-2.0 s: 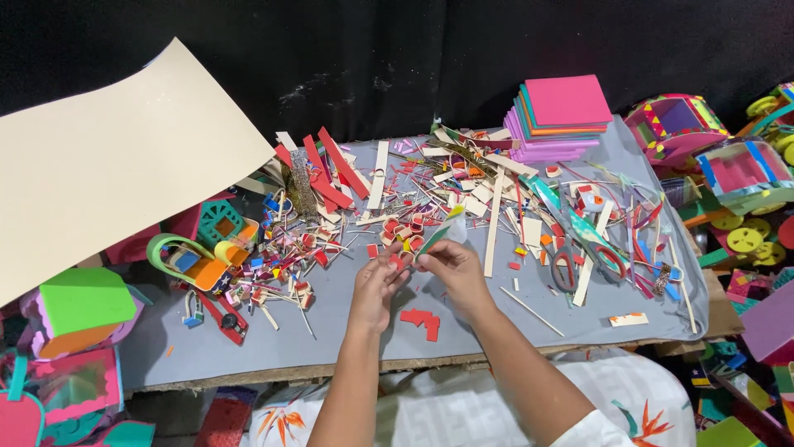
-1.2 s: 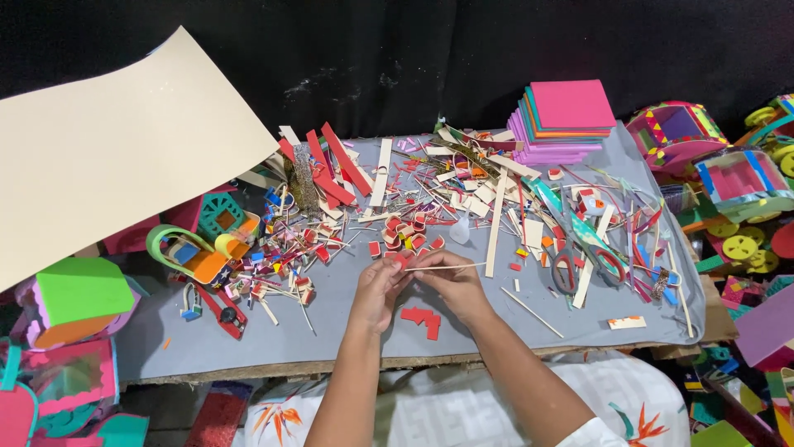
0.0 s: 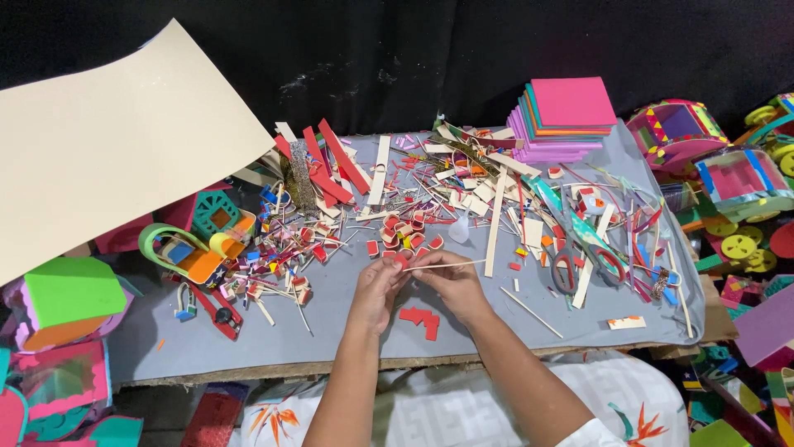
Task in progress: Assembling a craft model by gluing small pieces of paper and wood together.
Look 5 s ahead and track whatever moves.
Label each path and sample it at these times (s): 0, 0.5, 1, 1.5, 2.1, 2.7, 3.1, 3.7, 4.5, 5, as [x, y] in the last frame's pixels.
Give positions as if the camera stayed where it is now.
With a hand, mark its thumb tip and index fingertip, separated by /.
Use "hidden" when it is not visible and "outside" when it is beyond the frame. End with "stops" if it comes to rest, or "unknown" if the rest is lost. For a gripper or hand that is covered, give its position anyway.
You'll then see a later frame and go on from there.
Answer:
thin cream strip with shiny green-gold face: [444, 266] [445, 261] [445, 250] [429, 240] [430, 237] [430, 235] [430, 247] [432, 246] [413, 245] [411, 245]
right hand: [406, 274]/[409, 265] [408, 269]/[412, 259] [410, 267]/[414, 254] [410, 264]/[415, 249] [410, 266]/[418, 258] [410, 267]/[416, 259] [417, 264]/[420, 252] [415, 262]/[416, 260] [412, 273]/[412, 268] [410, 273]/[411, 266]

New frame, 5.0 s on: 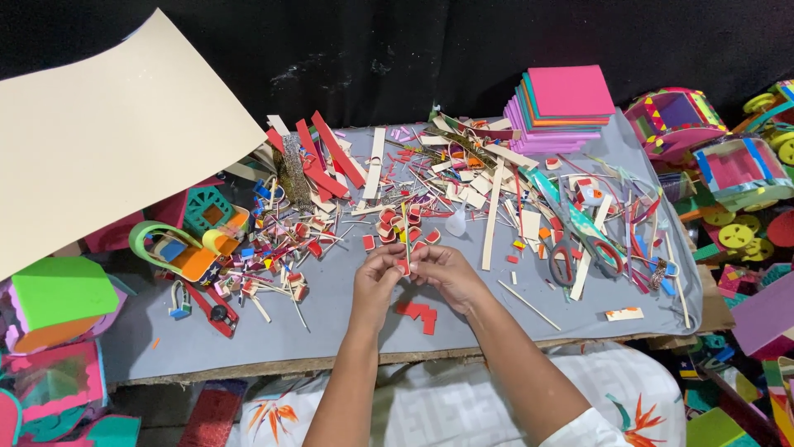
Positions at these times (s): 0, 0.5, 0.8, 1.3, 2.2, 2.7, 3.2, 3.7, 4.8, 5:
thin cream strip with shiny green-gold face: [407, 238] [404, 243] [405, 243] [410, 243] [414, 243] [423, 251] [409, 247] [401, 246] stops

